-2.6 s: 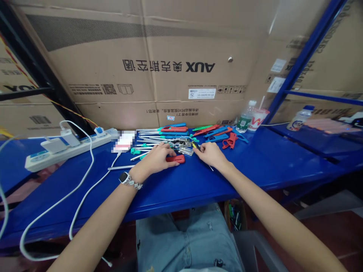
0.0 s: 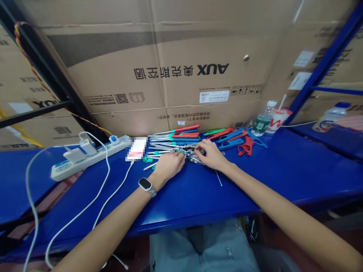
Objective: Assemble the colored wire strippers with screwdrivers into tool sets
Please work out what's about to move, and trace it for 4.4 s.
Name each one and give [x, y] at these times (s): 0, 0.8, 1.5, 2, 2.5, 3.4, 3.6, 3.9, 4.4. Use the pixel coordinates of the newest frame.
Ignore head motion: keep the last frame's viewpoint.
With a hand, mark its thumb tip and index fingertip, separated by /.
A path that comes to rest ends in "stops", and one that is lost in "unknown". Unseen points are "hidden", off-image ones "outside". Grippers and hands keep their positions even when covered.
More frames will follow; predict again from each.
blue plastic handle shell: [228, 137] [231, 135] [218, 134] [189, 150] [189, 164] [191, 173] [188, 172] [189, 176] [187, 177]
left hand: [183, 157]/[179, 162] [222, 141]/[222, 139] [215, 135]/[211, 135] [176, 143]/[171, 150] [177, 157]/[166, 168] [182, 154]/[173, 158] [180, 156]/[174, 162] [167, 147]/[163, 162] [167, 159]/[166, 158]
right hand: [195, 150]/[195, 153] [240, 139]/[233, 134] [226, 137]/[222, 133] [206, 150]/[196, 148] [197, 142]/[190, 136] [180, 169]/[190, 169] [180, 164]/[187, 165] [185, 169]/[183, 169] [185, 156]/[184, 157]

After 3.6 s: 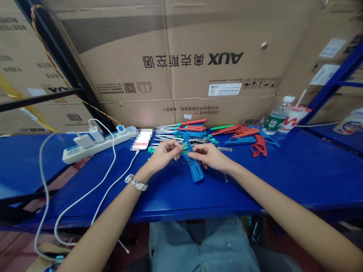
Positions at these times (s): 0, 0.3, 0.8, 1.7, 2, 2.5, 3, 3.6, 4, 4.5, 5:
metal nozzle tube with wired mechanism: hidden hidden [178, 141] [183, 140] [182, 138] [185, 134] [186, 131] [186, 158] [174, 161] stops
left hand: [186, 148]/[180, 154] [173, 138]/[168, 153] [172, 151]/[171, 150] [176, 146]/[176, 147] [172, 143]/[176, 141] [177, 134]/[180, 133] [178, 135]/[181, 131] [179, 161]/[180, 157] [191, 167]/[190, 167] [190, 167]/[191, 169] [188, 163]/[190, 164]
right hand: [186, 155]/[193, 158] [190, 161]/[188, 162] [191, 149]/[189, 151] [193, 140]/[193, 143] [193, 138]/[193, 141] [197, 140]/[197, 141] [196, 137]/[197, 137] [192, 165]/[200, 169] [192, 167]/[199, 171] [193, 163]/[195, 164] [192, 161]/[193, 161]

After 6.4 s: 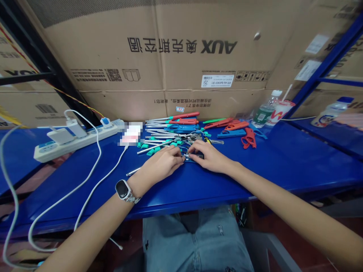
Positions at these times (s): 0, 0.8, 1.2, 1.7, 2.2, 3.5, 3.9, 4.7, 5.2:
left hand: [183, 162]/[183, 164] [187, 158]/[186, 152] [184, 162]/[187, 160] [185, 163]/[186, 161] [186, 163]/[184, 163] [173, 159]/[177, 155] [170, 156]/[175, 158] [168, 158]/[173, 160] [167, 156]/[173, 156]
right hand: [189, 156]/[188, 155] [191, 159]/[190, 160] [191, 159]/[189, 159] [194, 163]/[186, 157] [193, 163]/[186, 158] [197, 161]/[189, 157] [187, 156]/[183, 153] stops

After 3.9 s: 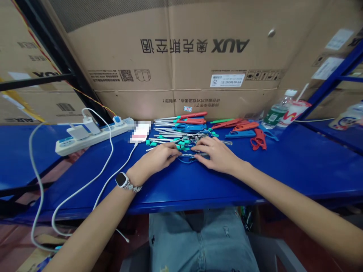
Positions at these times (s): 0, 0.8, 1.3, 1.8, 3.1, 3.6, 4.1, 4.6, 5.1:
right hand: [195, 156]/[190, 152] [192, 155]/[194, 159] [192, 155]/[191, 160] [192, 155]/[191, 160] [193, 155]/[191, 159] [193, 154]/[192, 158] [191, 153]/[191, 157] [190, 155]/[192, 159] [189, 155]/[189, 157]

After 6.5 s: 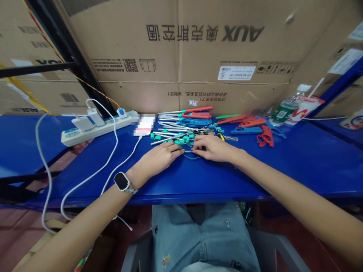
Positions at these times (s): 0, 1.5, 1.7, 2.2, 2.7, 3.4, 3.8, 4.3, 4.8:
small green plastic trigger: [187, 141] [188, 138] [191, 137] [198, 138] [205, 143] [196, 142] [194, 146] [192, 151] [193, 155]
left hand: [180, 155]/[186, 154] [187, 138]/[188, 138] [187, 143]/[187, 141] [201, 140]/[199, 140] [201, 138]/[198, 138] [198, 145]/[198, 141] [195, 149]/[198, 145] [189, 150]/[198, 150] [190, 153]/[196, 154]
right hand: [195, 151]/[194, 155] [202, 140]/[202, 144] [200, 140]/[200, 145] [200, 139]/[198, 137] [202, 136]/[201, 138] [202, 146]/[203, 146] [201, 152]/[200, 151] stops

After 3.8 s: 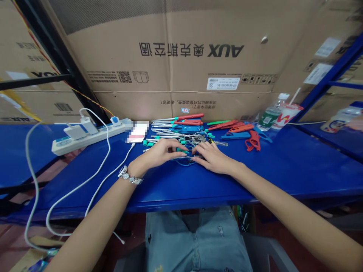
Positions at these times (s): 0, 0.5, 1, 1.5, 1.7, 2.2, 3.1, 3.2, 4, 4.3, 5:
small green plastic trigger: [185, 152] [183, 157] [184, 161] [183, 158] [185, 160] [187, 159] [189, 159] [189, 159] [185, 155] stops
left hand: [186, 155]/[189, 152] [180, 157]/[189, 156] [181, 159]/[187, 159] [179, 157]/[184, 158] [180, 157]/[186, 158] [182, 158]/[188, 155] [184, 164]/[185, 162] [183, 163]/[185, 164] [181, 161]/[181, 164] stops

